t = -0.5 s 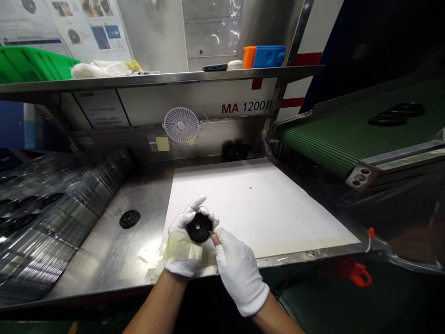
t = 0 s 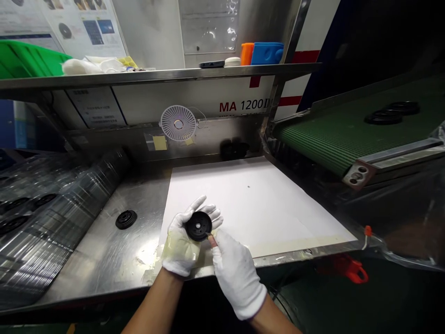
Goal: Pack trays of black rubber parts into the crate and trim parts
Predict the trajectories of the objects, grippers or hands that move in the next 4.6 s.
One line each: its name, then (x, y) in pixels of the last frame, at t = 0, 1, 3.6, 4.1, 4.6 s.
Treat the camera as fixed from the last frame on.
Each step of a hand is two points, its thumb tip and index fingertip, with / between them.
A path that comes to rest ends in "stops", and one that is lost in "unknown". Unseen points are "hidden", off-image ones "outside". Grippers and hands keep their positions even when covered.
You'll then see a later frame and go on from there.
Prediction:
black round rubber part: (199, 225) (198, 232) (230, 218) (231, 235) (247, 254)
slim metal utility knife: (211, 238) (208, 243) (298, 229) stops
red air blow gun: (352, 269) (352, 269) (271, 266) (441, 274) (311, 266)
left hand: (195, 210)/(202, 197) (192, 215)/(197, 205) (221, 191)/(233, 196) (228, 207)/(241, 211) (233, 215)/(253, 221)
right hand: (213, 238)/(211, 246) (213, 243)/(208, 252) (330, 252)/(331, 230) (406, 273)/(372, 265) unknown

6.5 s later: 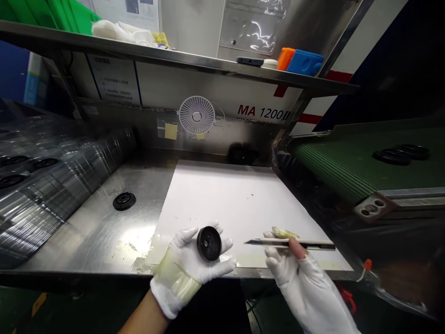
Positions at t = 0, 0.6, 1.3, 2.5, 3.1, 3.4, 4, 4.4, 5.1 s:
black round rubber part: (209, 243) (205, 257) (207, 273) (210, 275) (209, 274) (209, 266) (212, 261) (212, 264) (214, 275)
slim metal utility knife: (292, 244) (283, 268) (271, 274) (273, 276) (271, 274) (275, 274) (270, 269) (271, 273) (262, 258)
left hand: (200, 228)/(216, 225) (201, 233)/(216, 234) (204, 236)/(226, 269) (207, 237)/(230, 278) (205, 236)/(230, 277) (201, 232)/(229, 255) (224, 260)/(217, 241) (227, 261)/(219, 248) (219, 297)/(231, 261)
right hand: (290, 245)/(283, 235) (249, 255)/(248, 248) (224, 260)/(228, 279) (228, 261)/(231, 299) (223, 260)/(226, 281) (233, 255)/(236, 274) (240, 248)/(244, 258) (229, 255)/(237, 263) (229, 264)/(237, 264)

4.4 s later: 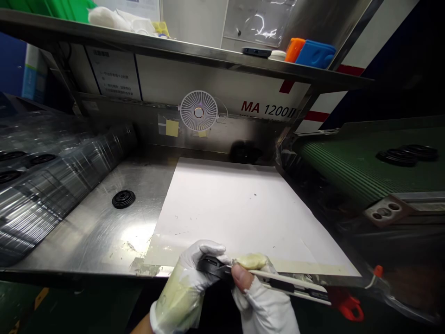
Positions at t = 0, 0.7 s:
black round rubber part: (213, 267) (215, 279)
slim metal utility knife: (278, 281) (268, 264)
left hand: (229, 266)/(220, 251) (220, 303)/(233, 265)
right hand: (232, 260)/(240, 268) (232, 271)/(240, 269)

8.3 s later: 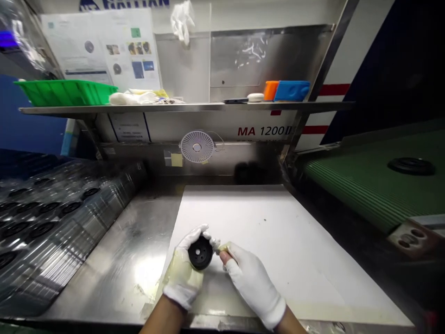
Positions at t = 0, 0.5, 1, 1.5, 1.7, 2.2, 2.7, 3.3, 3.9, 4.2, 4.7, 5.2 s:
black round rubber part: (200, 252) (197, 248) (199, 251) (200, 258) (197, 264) (193, 261) (211, 250) (198, 251) (198, 249) (201, 246) (197, 249) (198, 248)
slim metal utility knife: (222, 250) (216, 249) (217, 254) (220, 258) (217, 265) (214, 263) (224, 268) (217, 254) (216, 254) (213, 256) (213, 256) (207, 263)
left hand: (202, 229)/(204, 227) (200, 229)/(203, 224) (202, 231)/(203, 230) (204, 233)/(206, 231) (202, 239)/(205, 236) (197, 238)/(199, 234) (213, 231)/(215, 230) (202, 231)/(204, 229) (199, 231)/(205, 222) (202, 223)/(199, 223) (197, 233)/(203, 224) (197, 226)/(197, 223)
right hand: (223, 251)/(225, 265) (216, 250)/(215, 260) (216, 254)/(217, 268) (219, 256)/(216, 265) (217, 263)/(213, 270) (213, 264)/(211, 274) (226, 262)/(227, 276) (218, 257)/(216, 266) (215, 255)/(213, 264) (212, 257)/(213, 268) (212, 259)/(210, 265) (207, 262)/(207, 272)

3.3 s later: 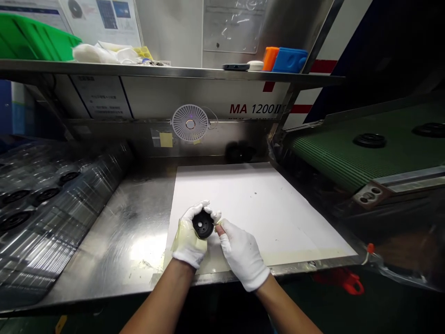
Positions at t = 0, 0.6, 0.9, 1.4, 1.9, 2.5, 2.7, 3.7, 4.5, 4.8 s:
slim metal utility knife: (218, 225) (217, 225) (214, 227) (214, 227) (209, 233) (209, 231) (215, 225) (209, 230) (216, 230) (211, 234)
left hand: (204, 206)/(205, 204) (201, 207)/(205, 198) (203, 199)/(200, 199) (199, 208)/(203, 200) (199, 202)/(198, 200) (198, 203)/(200, 196) (198, 204)/(202, 197) (200, 204)/(201, 195) (204, 206)/(205, 198) (201, 205)/(201, 196)
right hand: (220, 227)/(218, 234) (217, 225)/(215, 234) (214, 227)/(215, 237) (214, 229)/(211, 235) (210, 232)/(209, 241) (211, 231)/(209, 238) (215, 227)/(213, 233) (212, 231)/(211, 238) (218, 233)/(215, 238) (213, 233)/(212, 243)

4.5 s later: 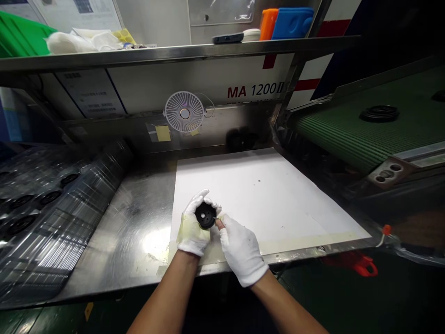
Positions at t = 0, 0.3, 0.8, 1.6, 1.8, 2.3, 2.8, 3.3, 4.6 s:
black round rubber part: (206, 215) (204, 214) (203, 214) (210, 236) (211, 237) (213, 236) (218, 235) (216, 233) (221, 239)
slim metal utility knife: (218, 221) (213, 225) (211, 230) (243, 220) (260, 220) (258, 217) (259, 215) (274, 206) (261, 213)
left hand: (203, 198)/(205, 190) (200, 198)/(200, 189) (202, 194)/(202, 191) (218, 211)/(231, 212) (220, 212)/(232, 213) (207, 196)/(235, 213) (209, 194)/(239, 212) (206, 196)/(236, 211) (214, 204)/(239, 212)
right hand: (220, 224)/(218, 229) (215, 224)/(215, 235) (215, 228)/(214, 239) (232, 220)/(233, 226) (233, 226)/(236, 235) (245, 219)/(243, 221) (251, 219)/(250, 221) (271, 209)/(265, 206) (247, 217)/(244, 217)

